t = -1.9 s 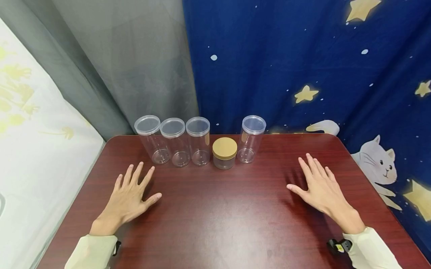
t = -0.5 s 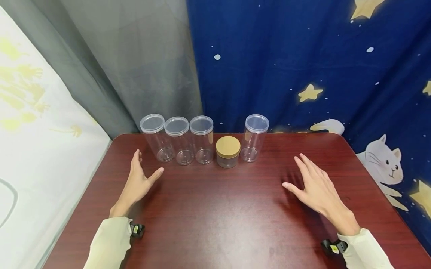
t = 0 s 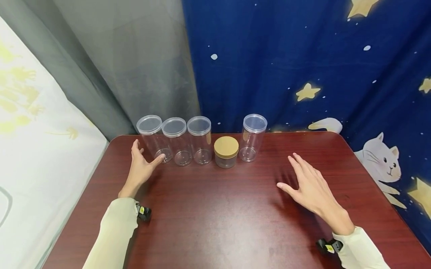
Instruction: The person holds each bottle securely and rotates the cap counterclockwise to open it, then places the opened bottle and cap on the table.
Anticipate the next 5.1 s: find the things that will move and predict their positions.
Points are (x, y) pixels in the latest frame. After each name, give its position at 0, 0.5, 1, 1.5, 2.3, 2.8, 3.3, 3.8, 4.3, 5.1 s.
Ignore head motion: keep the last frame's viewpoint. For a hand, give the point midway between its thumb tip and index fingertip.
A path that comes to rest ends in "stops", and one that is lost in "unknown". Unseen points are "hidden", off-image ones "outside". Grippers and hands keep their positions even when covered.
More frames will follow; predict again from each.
tall clear plastic jar: (156, 140) (156, 140) (156, 140) (155, 143) (150, 145) (192, 156) (210, 167) (217, 170) (220, 171) (221, 172)
clear plastic screw lid: (150, 123) (149, 123) (149, 123) (149, 125) (141, 122) (196, 133) (219, 149) (226, 159) (230, 159) (231, 161)
left hand: (145, 148) (150, 145) (151, 144) (150, 147) (147, 148) (185, 157) (205, 169) (209, 176) (211, 176) (213, 176)
right hand: (281, 171) (276, 171) (270, 173) (265, 174) (258, 171) (245, 165) (239, 160) (230, 159) (227, 162) (226, 164)

